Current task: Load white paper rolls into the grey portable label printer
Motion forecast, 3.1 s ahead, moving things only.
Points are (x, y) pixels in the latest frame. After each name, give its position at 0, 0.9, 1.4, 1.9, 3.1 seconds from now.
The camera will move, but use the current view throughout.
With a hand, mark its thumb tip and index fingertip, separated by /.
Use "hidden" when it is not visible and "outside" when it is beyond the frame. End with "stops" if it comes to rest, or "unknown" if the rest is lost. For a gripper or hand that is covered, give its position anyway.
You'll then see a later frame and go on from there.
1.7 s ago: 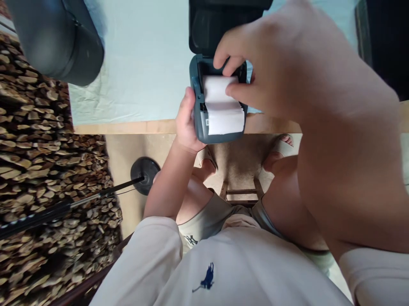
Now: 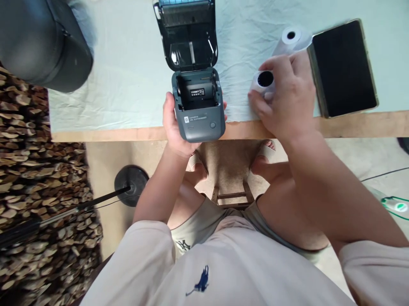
grey portable label printer: (199, 102) (199, 104) (201, 94) (212, 101) (210, 99)
thin white paper roll with wide black core: (263, 86) (202, 97) (201, 98) (214, 126) (209, 121)
left hand: (170, 90)/(214, 83) (171, 89)/(207, 85) (192, 108)/(206, 105) (207, 121)/(207, 108) (174, 90)/(219, 85)
right hand: (254, 99)/(262, 75) (209, 96)/(203, 100) (215, 128)/(211, 127) (268, 53)/(245, 42) (226, 108)/(236, 49)

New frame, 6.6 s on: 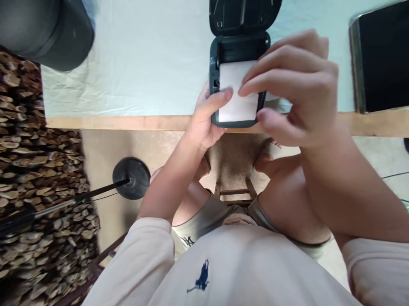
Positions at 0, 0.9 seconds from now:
grey portable label printer: (239, 78) (243, 86)
thick white paper roll: (238, 83) (238, 118)
left hand: (231, 88)/(243, 81) (219, 88)/(240, 83)
right hand: (261, 107)/(248, 92) (261, 92)/(260, 47)

